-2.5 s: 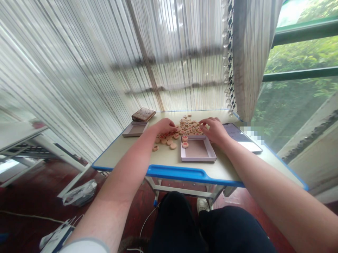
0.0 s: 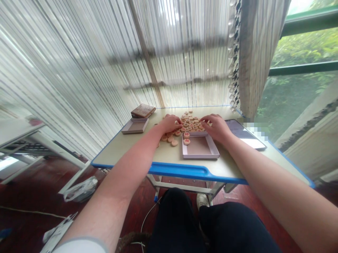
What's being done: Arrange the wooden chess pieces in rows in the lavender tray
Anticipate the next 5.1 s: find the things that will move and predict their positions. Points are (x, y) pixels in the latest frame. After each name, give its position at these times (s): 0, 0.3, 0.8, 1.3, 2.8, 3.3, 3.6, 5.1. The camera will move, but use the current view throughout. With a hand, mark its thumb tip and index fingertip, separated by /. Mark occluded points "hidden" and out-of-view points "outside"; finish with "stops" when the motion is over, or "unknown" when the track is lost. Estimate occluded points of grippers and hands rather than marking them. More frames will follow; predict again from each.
left hand: (182, 126)/(180, 125) (178, 125)/(181, 124) (168, 130)/(169, 128) (169, 133)/(167, 131) (194, 123)/(193, 123) (191, 118)/(190, 117) (186, 116)/(185, 116) (183, 134)/(182, 134)
right hand: (203, 123)/(200, 121) (204, 122)/(201, 120) (200, 125)/(198, 124) (200, 124)/(199, 123) (196, 124)/(194, 118) (200, 123)/(199, 123) (203, 125)/(200, 123) (199, 132)/(200, 130)

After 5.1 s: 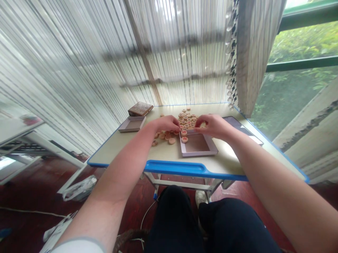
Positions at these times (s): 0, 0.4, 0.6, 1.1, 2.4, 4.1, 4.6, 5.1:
round wooden chess piece: (198, 129) (193, 139) (192, 140) (185, 137) stops
round wooden chess piece: hidden hidden hidden hidden hidden (200, 120) (197, 139) (197, 141)
left hand: (180, 132)/(179, 132) (179, 132)/(179, 132) (179, 132)/(179, 132) (179, 131)/(180, 132) (179, 115)/(179, 117) (162, 126)/(161, 124) (161, 126)/(162, 123) (161, 123)/(163, 122)
right hand: (196, 129)/(197, 127) (193, 142)/(192, 137) (194, 141)/(193, 140) (185, 139)/(183, 136) (201, 116)/(199, 117) (199, 119)/(199, 118) (197, 140)/(196, 137) (201, 141)/(199, 139)

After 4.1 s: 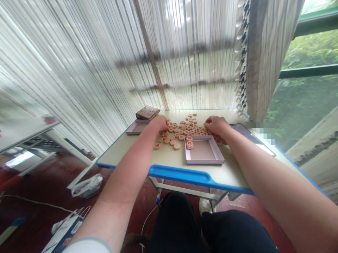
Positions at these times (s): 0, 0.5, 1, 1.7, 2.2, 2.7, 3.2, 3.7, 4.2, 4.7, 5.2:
round wooden chess piece: (206, 126) (204, 146) (203, 148) (198, 152) (197, 154) (193, 151) stops
left hand: (168, 130)/(167, 128) (167, 130)/(168, 127) (167, 127)/(169, 126) (167, 126)/(169, 125) (167, 126)/(170, 125) (169, 126)/(172, 126) (170, 126)/(172, 126) (174, 127)/(175, 126) (187, 131)/(187, 129) (176, 125)/(183, 123) (172, 126)/(177, 124)
right hand: (205, 125)/(206, 124) (203, 147)/(203, 144) (207, 149)/(205, 146) (200, 155)/(201, 151) (201, 155)/(202, 151) (196, 155)/(199, 152) (193, 154)/(201, 152) (201, 144)/(203, 143) (215, 132)/(214, 130) (206, 130)/(206, 127) (208, 128)/(204, 124)

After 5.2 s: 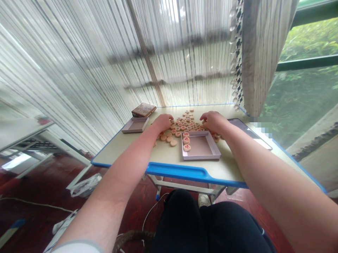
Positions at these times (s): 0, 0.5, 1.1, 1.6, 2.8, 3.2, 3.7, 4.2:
left hand: (169, 123)/(173, 121) (171, 127)/(172, 127) (176, 126)/(173, 126) (172, 125)/(171, 126) (179, 125)/(181, 124) (177, 122)/(181, 122) (182, 125)/(184, 124) (185, 127)/(184, 128)
right hand: (205, 124)/(201, 120) (209, 129)/(206, 129) (207, 128)/(207, 130) (215, 126)/(213, 124) (205, 128)/(201, 126) (204, 134)/(200, 133) (205, 133)/(201, 132) (205, 131)/(201, 131)

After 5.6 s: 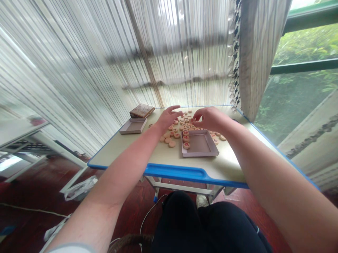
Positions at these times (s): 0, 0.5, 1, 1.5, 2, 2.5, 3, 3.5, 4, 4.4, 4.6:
round wooden chess piece: (193, 121) (196, 139) (186, 145) stops
left hand: (182, 113)/(181, 109) (179, 121)/(180, 116) (179, 121)/(180, 118) (180, 123)/(180, 122) (177, 125)/(180, 124) (182, 128)/(180, 126) (182, 125)/(179, 127) (176, 123)/(178, 122) (174, 121)/(175, 121) (168, 136)/(167, 134) (170, 135)/(167, 133)
right hand: (193, 124)/(194, 121) (197, 141)/(199, 138) (190, 145)/(191, 142) (188, 146)/(191, 142) (188, 145)/(189, 142) (193, 125)/(195, 124) (190, 126)/(192, 128) (192, 127)/(191, 127) stops

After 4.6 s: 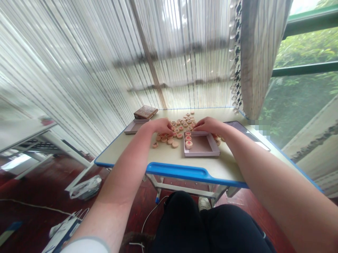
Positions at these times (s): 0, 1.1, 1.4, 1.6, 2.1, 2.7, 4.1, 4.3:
left hand: (173, 136)/(170, 134) (169, 135)/(172, 132) (167, 136)/(170, 133) (167, 137)/(172, 134) (171, 135)/(173, 133) (171, 136)/(173, 133) (170, 122)/(170, 121) (170, 122)/(168, 122)
right hand: (194, 130)/(194, 129) (198, 128)/(196, 126) (209, 123)/(206, 119) (211, 126)/(209, 124) (203, 130)/(201, 129) (218, 134)/(217, 133) (219, 137)/(219, 136) (224, 136)/(219, 137)

